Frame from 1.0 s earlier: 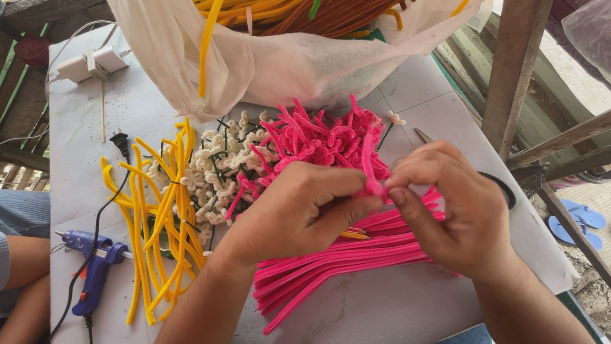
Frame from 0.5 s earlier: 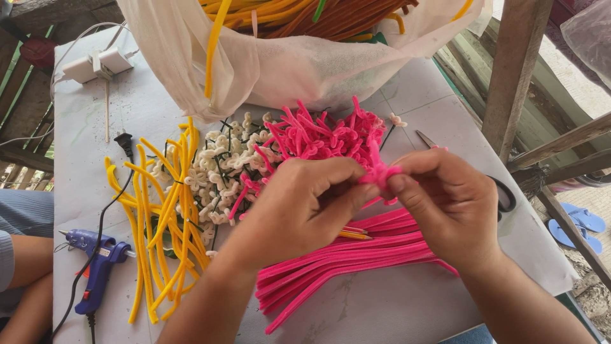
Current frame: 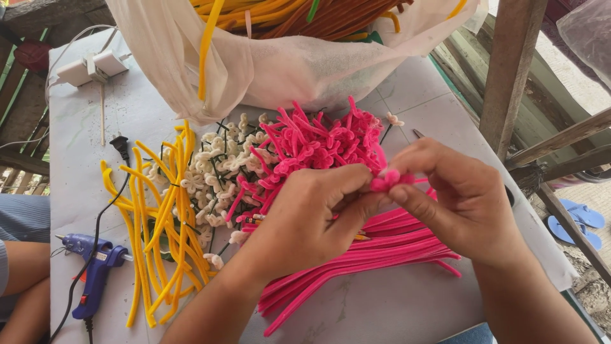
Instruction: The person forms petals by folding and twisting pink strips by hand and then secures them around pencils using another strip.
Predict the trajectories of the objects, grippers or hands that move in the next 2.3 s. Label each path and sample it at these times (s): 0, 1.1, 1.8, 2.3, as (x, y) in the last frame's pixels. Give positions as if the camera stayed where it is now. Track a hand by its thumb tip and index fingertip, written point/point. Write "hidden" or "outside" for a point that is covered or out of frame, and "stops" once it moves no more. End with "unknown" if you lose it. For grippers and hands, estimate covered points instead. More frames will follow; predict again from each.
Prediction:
pink pipe cleaner flower: (386, 180) (394, 188) (398, 182) (401, 191)
left hand: (390, 196)/(352, 211) (389, 194)/(391, 191) (382, 185)/(384, 183) (395, 200)/(392, 199)
right hand: (396, 187)/(393, 167) (400, 189)/(403, 194) (409, 185)/(406, 183) (405, 196)/(406, 198)

